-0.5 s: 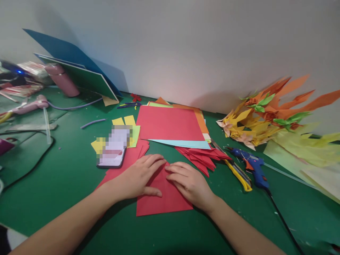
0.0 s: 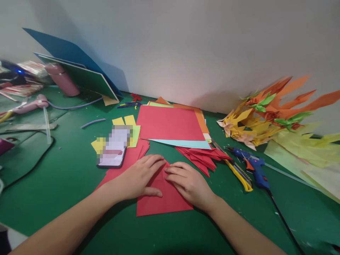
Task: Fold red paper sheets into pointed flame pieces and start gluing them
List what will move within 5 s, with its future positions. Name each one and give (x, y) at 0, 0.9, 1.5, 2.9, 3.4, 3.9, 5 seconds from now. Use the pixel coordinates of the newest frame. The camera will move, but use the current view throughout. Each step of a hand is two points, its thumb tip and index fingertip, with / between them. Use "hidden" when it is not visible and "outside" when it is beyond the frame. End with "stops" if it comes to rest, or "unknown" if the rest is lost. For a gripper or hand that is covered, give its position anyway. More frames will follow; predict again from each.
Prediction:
left hand: (163, 197)/(168, 166) (158, 190)/(162, 172) (161, 171)/(164, 171) (157, 173)/(161, 181) (159, 173)/(161, 180) (154, 160)/(152, 156) (150, 162)/(161, 161)
right hand: (171, 178)/(164, 181) (170, 178)/(162, 180) (171, 179)/(162, 180) (175, 172)/(175, 179) (172, 172)/(165, 167) (172, 171)/(162, 157) (167, 172)/(161, 159)

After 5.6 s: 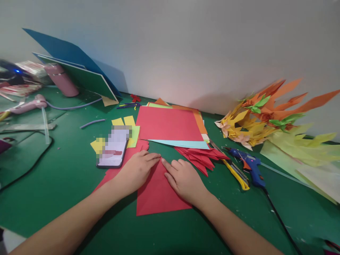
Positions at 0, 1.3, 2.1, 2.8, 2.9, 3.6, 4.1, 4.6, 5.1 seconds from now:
left hand: (150, 162)/(162, 161) (158, 169)/(165, 169) (154, 176)/(164, 179) (151, 159)/(157, 154) (152, 158)/(154, 146) (151, 161)/(155, 162) (157, 169)/(161, 176) (160, 172)/(164, 177) (163, 175)/(164, 178)
right hand: (164, 172)/(161, 160) (164, 176)/(163, 174) (174, 168)/(165, 163) (170, 172)/(161, 169) (170, 172)/(161, 169) (171, 169)/(162, 167) (171, 169)/(162, 168) (171, 171)/(163, 170) (169, 171)/(163, 171)

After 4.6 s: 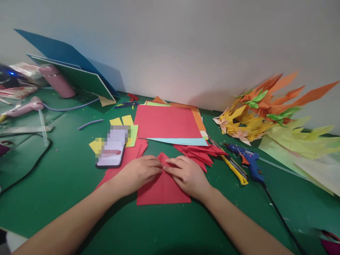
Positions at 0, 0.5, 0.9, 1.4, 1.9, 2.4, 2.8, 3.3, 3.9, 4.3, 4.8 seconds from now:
left hand: (159, 171)/(163, 175) (162, 173)/(163, 176) (159, 173)/(162, 174) (157, 174)/(161, 173) (154, 177)/(156, 177) (154, 173)/(139, 182) (159, 169)/(164, 165) (163, 174)/(161, 171) (164, 173)/(164, 169) (161, 174)/(163, 168) (160, 175)/(163, 169)
right hand: (170, 169)/(162, 168) (168, 169)/(162, 169) (168, 170)/(160, 169) (168, 171)/(159, 169) (168, 171)/(159, 169) (169, 171)/(159, 170) (162, 175)/(164, 164) (175, 160)/(171, 161) (176, 160)/(171, 162) (171, 167)/(167, 170) (172, 168)/(168, 171)

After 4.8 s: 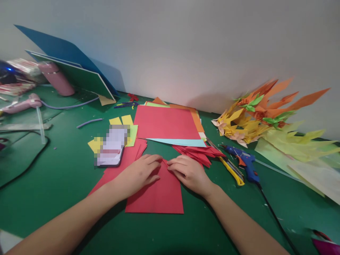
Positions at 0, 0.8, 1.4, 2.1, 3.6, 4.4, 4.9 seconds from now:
right hand: (170, 168)/(167, 171) (171, 168)/(166, 172) (170, 168)/(166, 172) (172, 169)/(167, 172) (169, 167)/(158, 159) (167, 167)/(170, 164) (159, 181)/(159, 171)

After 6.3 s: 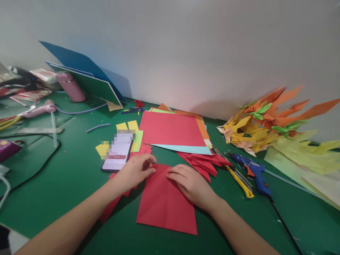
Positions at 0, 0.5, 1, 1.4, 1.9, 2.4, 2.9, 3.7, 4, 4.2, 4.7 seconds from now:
left hand: (154, 169)/(155, 164) (152, 169)/(155, 175) (155, 171)/(156, 179) stops
right hand: (174, 178)/(165, 178) (174, 178)/(163, 178) (174, 178)/(164, 178) (174, 179)/(165, 178) (173, 178)/(164, 178) (173, 178)/(164, 178) (175, 176)/(163, 172) (175, 175)/(166, 169) (175, 177)/(163, 168) (177, 177)/(164, 169) (176, 177)/(164, 171)

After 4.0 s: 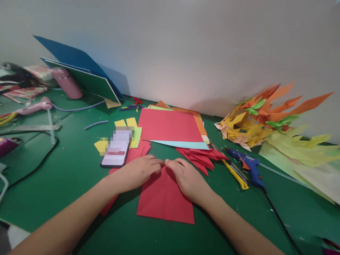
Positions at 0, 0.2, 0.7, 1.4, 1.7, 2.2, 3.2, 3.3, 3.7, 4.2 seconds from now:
red square paper sheet: (166, 192) (166, 192) (166, 192) (165, 191) (165, 193) (165, 194) (164, 194) (165, 194) (170, 199) (169, 160)
left hand: (153, 169)/(156, 178) (152, 168)/(156, 177) (148, 170)/(153, 176) (153, 169)/(152, 170) (163, 184)/(162, 177) (160, 177)/(161, 174) (158, 187)/(160, 180) (159, 190)/(159, 179) (161, 175)/(164, 173) (149, 163)/(159, 167)
right hand: (174, 171)/(162, 163) (175, 172)/(162, 164) (174, 172)/(162, 166) (175, 170)/(165, 165) (174, 169)/(165, 165) (173, 170)/(164, 166) (168, 173)/(163, 163) (168, 173)/(162, 163) (170, 171)/(165, 170) (155, 189)/(156, 180)

